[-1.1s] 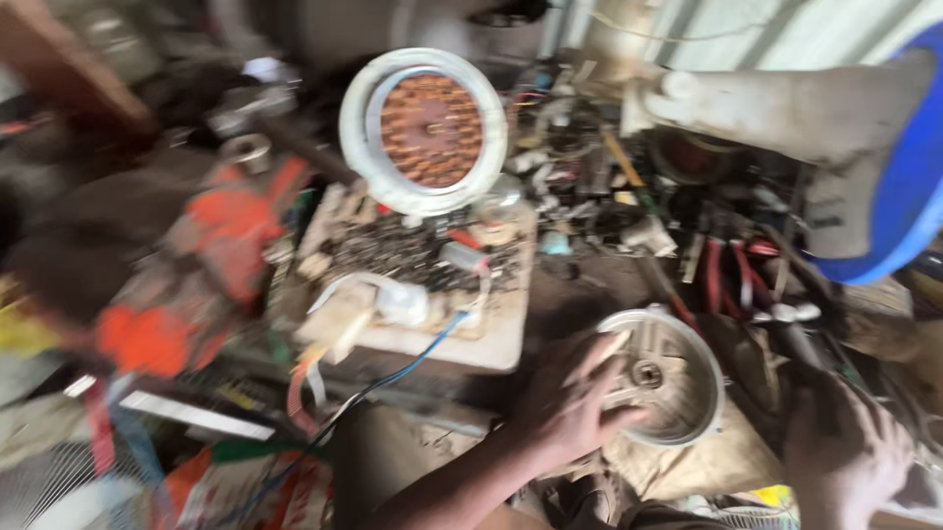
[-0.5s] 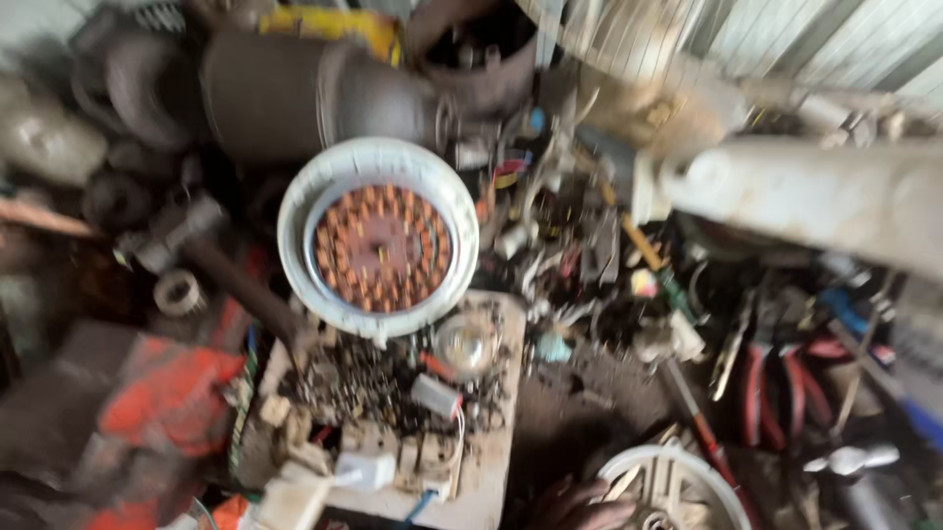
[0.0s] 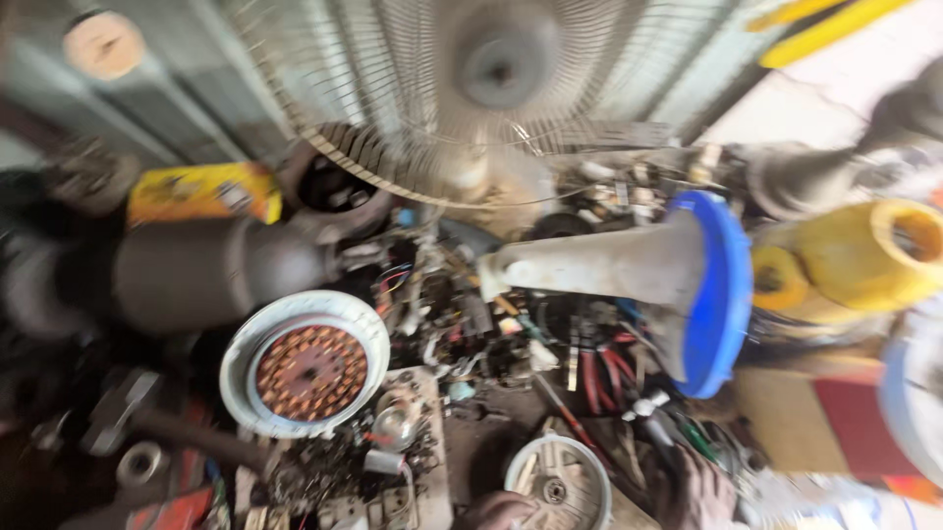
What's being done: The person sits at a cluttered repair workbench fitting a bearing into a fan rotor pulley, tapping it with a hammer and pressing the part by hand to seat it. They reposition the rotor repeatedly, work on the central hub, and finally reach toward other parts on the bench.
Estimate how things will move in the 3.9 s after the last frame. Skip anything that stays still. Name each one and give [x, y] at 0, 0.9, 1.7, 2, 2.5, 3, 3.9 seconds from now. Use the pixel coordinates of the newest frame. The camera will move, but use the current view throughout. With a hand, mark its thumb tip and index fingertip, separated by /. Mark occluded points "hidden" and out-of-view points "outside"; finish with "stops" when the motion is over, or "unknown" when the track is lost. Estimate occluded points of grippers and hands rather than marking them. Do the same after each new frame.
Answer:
white fan motor housing with copper-wound stator: [305, 365] [305, 365] [305, 365] [305, 365] [319, 355] [336, 351] [330, 369]
left hand: [526, 514]/[543, 501] [541, 473]/[542, 456] [278, 393]/[268, 366] [235, 396]/[219, 381] [264, 330]/[247, 333] [297, 356]/[285, 361] [299, 374]/[275, 377]
right hand: [657, 462]/[681, 438] [654, 478]/[677, 447] [655, 459]/[679, 431] [618, 429]/[639, 402] [635, 432]/[651, 408] [562, 369]/[568, 347] [206, 356]/[184, 355]

